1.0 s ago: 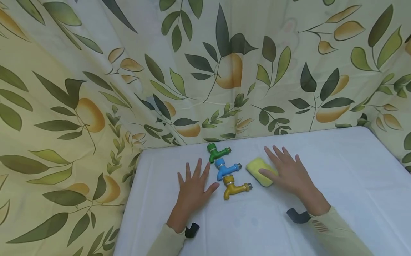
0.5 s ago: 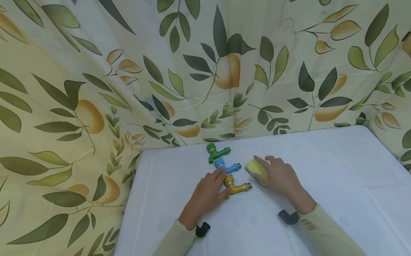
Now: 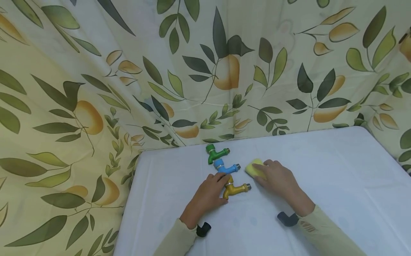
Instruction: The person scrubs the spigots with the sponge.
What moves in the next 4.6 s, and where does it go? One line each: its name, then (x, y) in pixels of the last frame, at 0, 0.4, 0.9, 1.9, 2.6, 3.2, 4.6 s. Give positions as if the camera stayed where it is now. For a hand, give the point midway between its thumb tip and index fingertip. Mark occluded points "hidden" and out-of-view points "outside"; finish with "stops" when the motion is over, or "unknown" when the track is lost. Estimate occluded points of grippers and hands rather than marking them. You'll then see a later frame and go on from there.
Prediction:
yellow spigot: (234, 189) (235, 190) (235, 183) (234, 177) (234, 178) (237, 181) (233, 177)
left hand: (236, 188) (237, 187) (238, 181) (238, 174) stops
right hand: (262, 171) (265, 170) (266, 164) (255, 166) (253, 170) (256, 170) (254, 177)

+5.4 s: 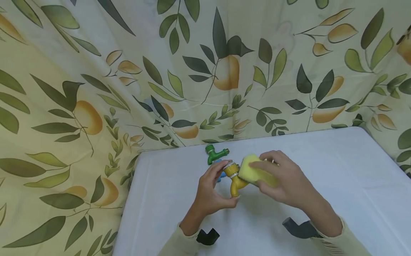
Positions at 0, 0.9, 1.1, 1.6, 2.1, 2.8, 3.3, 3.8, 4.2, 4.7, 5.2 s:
yellow spigot: (236, 181) (237, 188) (236, 180) (239, 186) (237, 185) (233, 181) (231, 178) (225, 176) (227, 174) (227, 174) (232, 174)
yellow sponge with dark scouring side: (257, 173) (248, 175) (258, 176) (250, 172) (254, 176) (253, 181) (253, 180) (255, 179) (250, 180) (250, 178) (250, 166)
left hand: (241, 179) (244, 178) (243, 179) (245, 179) (246, 182) (244, 180) (243, 176) (239, 173) (243, 172) (238, 167) (239, 166)
right hand: (260, 176) (256, 178) (260, 178) (257, 176) (256, 176) (255, 182) (258, 182) (258, 180) (256, 183) (254, 178) (254, 169)

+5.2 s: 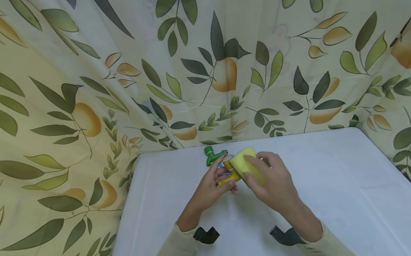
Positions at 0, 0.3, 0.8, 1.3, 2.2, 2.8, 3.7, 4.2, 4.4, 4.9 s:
yellow spigot: (231, 175) (232, 182) (235, 181) (234, 187) (229, 161) (228, 165) (231, 173) (226, 182) (230, 180) (232, 176)
yellow sponge with dark scouring side: (248, 166) (247, 171) (252, 171) (247, 170) (241, 184) (247, 177) (251, 171) (244, 176) (246, 169) (251, 169)
left hand: (237, 167) (236, 174) (232, 178) (233, 178) (229, 169) (228, 169) (231, 167) stops
right hand: (252, 169) (253, 172) (255, 171) (252, 173) (249, 182) (252, 178) (254, 174) (251, 175) (251, 173) (256, 172)

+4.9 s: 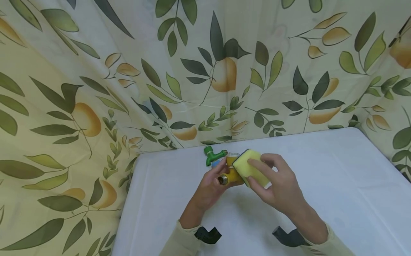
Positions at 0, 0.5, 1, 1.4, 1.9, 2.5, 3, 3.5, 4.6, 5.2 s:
yellow spigot: (232, 176) (224, 167) (224, 162) (224, 159) (222, 163) (223, 163) (223, 163) (222, 160) (230, 176) (235, 175)
yellow sponge with dark scouring side: (251, 169) (247, 177) (241, 175) (238, 176) (239, 176) (251, 172) (245, 175) (240, 176) (248, 173) (254, 170)
left hand: (233, 166) (226, 161) (230, 161) (228, 161) (223, 160) (223, 160) (227, 161) (226, 161) (237, 167) (239, 170)
right hand: (255, 172) (254, 175) (248, 173) (244, 176) (248, 176) (256, 171) (251, 173) (245, 176) (255, 173) (259, 172)

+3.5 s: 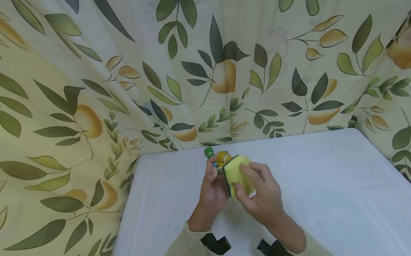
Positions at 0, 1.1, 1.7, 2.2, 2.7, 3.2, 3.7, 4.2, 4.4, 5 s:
yellow spigot: (222, 161) (230, 176) (235, 175) (235, 185) (236, 183) (224, 181) (230, 180) (230, 176) stops
yellow sponge with dark scouring side: (240, 176) (247, 173) (254, 171) (251, 172) (251, 174) (247, 179) (250, 171) (251, 174) (255, 169) (256, 169)
left hand: (226, 161) (236, 168) (239, 171) (248, 184) (246, 178) (245, 177) (245, 176) (241, 173) stops
right hand: (245, 176) (254, 173) (259, 172) (259, 171) (256, 174) (253, 176) (254, 173) (258, 172) (260, 171) (260, 170)

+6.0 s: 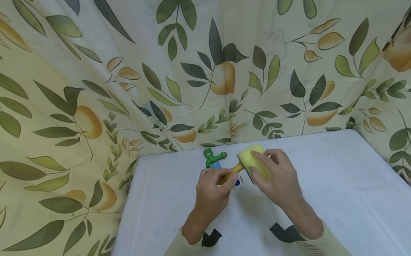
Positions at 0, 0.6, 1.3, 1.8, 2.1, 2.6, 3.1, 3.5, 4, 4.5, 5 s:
yellow spigot: (234, 174) (235, 179) (226, 173) (221, 169) (222, 171) (225, 172) (234, 174) (232, 176) (229, 170) (225, 172) (221, 170)
yellow sponge with dark scouring side: (255, 164) (247, 160) (254, 165) (243, 171) (246, 170) (248, 164) (252, 164) (248, 165) (258, 161) (257, 172) (261, 175)
left hand: (243, 176) (245, 183) (227, 166) (227, 164) (228, 164) (234, 167) (241, 174) (244, 178) (235, 170) (229, 165) (224, 162)
right hand: (258, 164) (251, 161) (262, 160) (252, 170) (253, 168) (255, 165) (256, 164) (255, 165) (261, 162) (264, 165) (267, 170)

